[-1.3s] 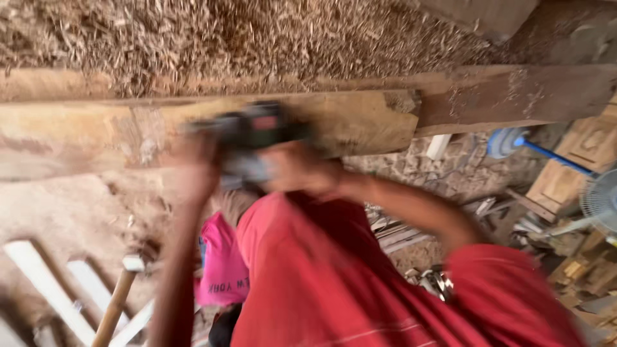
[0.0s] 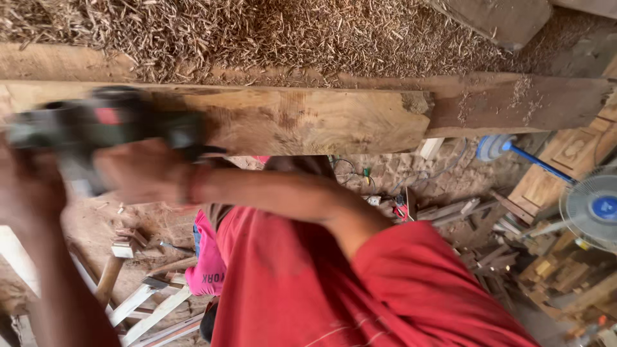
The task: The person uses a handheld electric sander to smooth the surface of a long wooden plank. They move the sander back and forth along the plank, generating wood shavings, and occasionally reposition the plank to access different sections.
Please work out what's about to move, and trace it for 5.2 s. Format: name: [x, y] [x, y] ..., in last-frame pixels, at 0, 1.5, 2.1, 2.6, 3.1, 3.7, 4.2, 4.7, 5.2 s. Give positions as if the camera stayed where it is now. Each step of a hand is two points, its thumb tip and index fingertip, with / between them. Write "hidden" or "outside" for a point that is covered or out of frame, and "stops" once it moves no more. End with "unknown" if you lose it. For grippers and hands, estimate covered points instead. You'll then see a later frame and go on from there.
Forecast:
green electric hand planer: [101, 137] [143, 146] [347, 137] [211, 130] [191, 111] [344, 108] [152, 107] [264, 116] [371, 111]
right hand: [121, 181]/[119, 171] [158, 194]/[159, 180] [360, 171]/[368, 159] [225, 171]/[231, 156] [193, 158]/[200, 146] [360, 147]/[364, 135] [156, 163]/[167, 146] [268, 161]/[276, 140] [383, 143]/[391, 132]

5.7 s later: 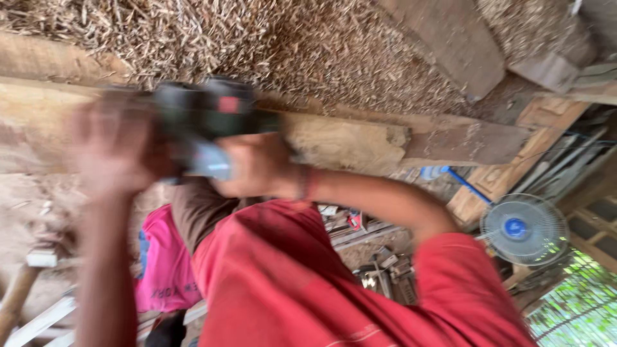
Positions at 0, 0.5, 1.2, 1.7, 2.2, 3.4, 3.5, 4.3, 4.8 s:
green electric hand planer: [204, 129] [180, 127] [317, 145] [129, 131] [284, 165] [156, 154] [197, 154] [199, 182] [101, 166]
left hand: [153, 137]/[138, 108] [121, 125]/[111, 100] [297, 159]/[300, 127] unknown
right hand: [208, 173]/[219, 157] [190, 184]/[195, 163] [330, 180]/[336, 169] [128, 186]/[133, 166] [295, 209]/[299, 190] [155, 208]/[149, 189] [212, 215]/[206, 189] [225, 220]/[227, 210] [133, 225]/[130, 211]

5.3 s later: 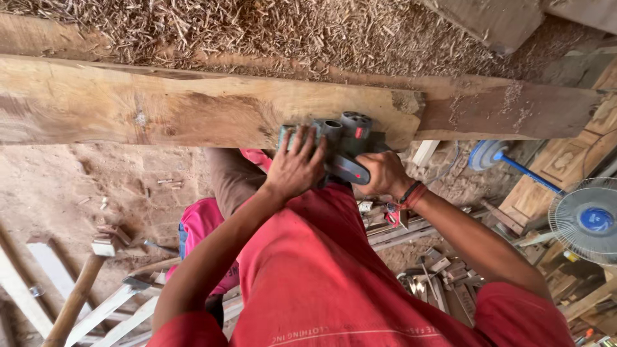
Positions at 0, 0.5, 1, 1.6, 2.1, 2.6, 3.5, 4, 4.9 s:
green electric hand planer: [339, 147] [185, 152] [144, 145] [319, 150] [159, 136] [223, 138] [197, 147] [164, 128] [312, 101]
left hand: [320, 165]/[320, 135] [144, 171]/[130, 151] [104, 169]/[97, 145] [294, 168]/[293, 142] [130, 147]/[116, 123] [181, 151]/[174, 119] [174, 169]/[147, 134] [143, 153]/[123, 114] [293, 116]/[282, 73]
right hand: [352, 179]/[360, 168] [196, 197]/[203, 180] [145, 189]/[146, 177] [331, 182]/[339, 175] [160, 182]/[174, 165] [227, 189]/[232, 167] [216, 191]/[223, 173] [173, 168]/[172, 159] [328, 137]/[339, 128]

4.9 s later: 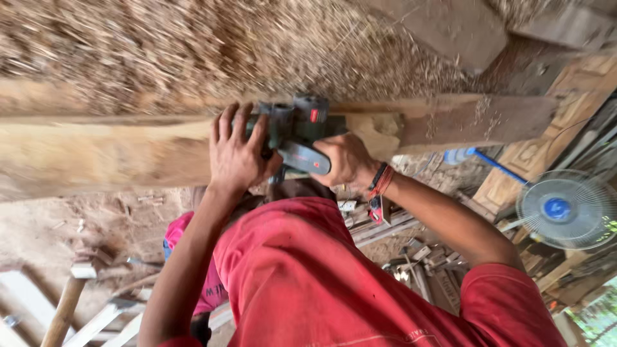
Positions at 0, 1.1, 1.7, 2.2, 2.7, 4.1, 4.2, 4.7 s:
green electric hand planer: [295, 135] [254, 139] [365, 140] [199, 144] [263, 141] [209, 151] [230, 153] [374, 176]
left hand: [277, 151]/[264, 111] [216, 154]/[212, 123] [346, 154]/[353, 121] [179, 163]/[164, 136] unknown
right hand: [313, 168]/[323, 159] [272, 193]/[265, 161] [374, 168]/[378, 156] [215, 194]/[223, 175] [257, 193]/[264, 166] [218, 194]/[224, 175] [243, 195]/[246, 178] [377, 206]/[382, 192]

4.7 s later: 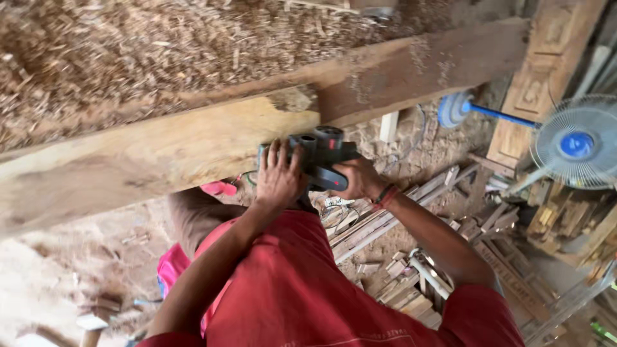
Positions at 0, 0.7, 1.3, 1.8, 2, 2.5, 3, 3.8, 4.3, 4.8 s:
green electric hand planer: [316, 160] [133, 202] [300, 163] [213, 176] [122, 199] outside [196, 147] outside [185, 150] outside
left hand: [303, 174]/[296, 143] [113, 229]/[80, 204] [279, 183]/[277, 153] [200, 195]/[171, 166] [113, 219]/[62, 199] outside [187, 159]/[167, 148] outside [174, 160]/[152, 150] outside
right hand: [330, 192]/[331, 175] [155, 242]/[158, 226] [312, 195]/[309, 180] [237, 203]/[242, 190] [147, 228]/[151, 214] outside [235, 164]/[238, 150] outside [222, 167]/[223, 153] [10, 223]/[14, 201]

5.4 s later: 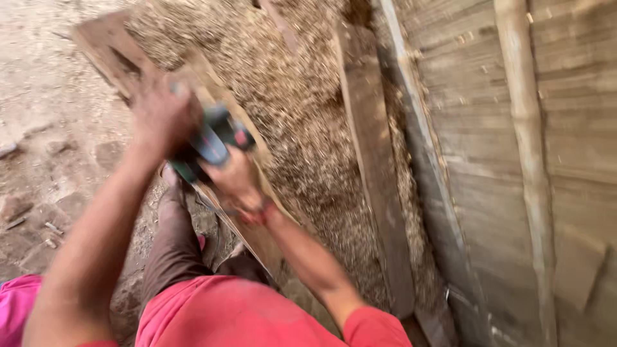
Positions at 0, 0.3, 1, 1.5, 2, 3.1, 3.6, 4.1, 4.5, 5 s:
green electric hand planer: [205, 137] [295, 266] [226, 154] [186, 91] [291, 260] [188, 126] [305, 292] [237, 215] [159, 91] [287, 280]
left hand: [206, 99]/[190, 84] [293, 259]/[293, 244] [226, 116]/[217, 115] [185, 47]/[168, 37] [294, 253]/[290, 240] [184, 79]/[170, 78] [306, 293]/[309, 277] [234, 207]/[227, 180] unknown
right hand: [200, 163]/[212, 154] [290, 286]/[296, 278] [227, 173]/[239, 173] [178, 117]/[195, 107] [292, 278]/[299, 272] [190, 154]/[202, 143] [300, 299]/[305, 292] [242, 238]/[253, 235] [159, 114]/[175, 108] [292, 312]/[295, 301]

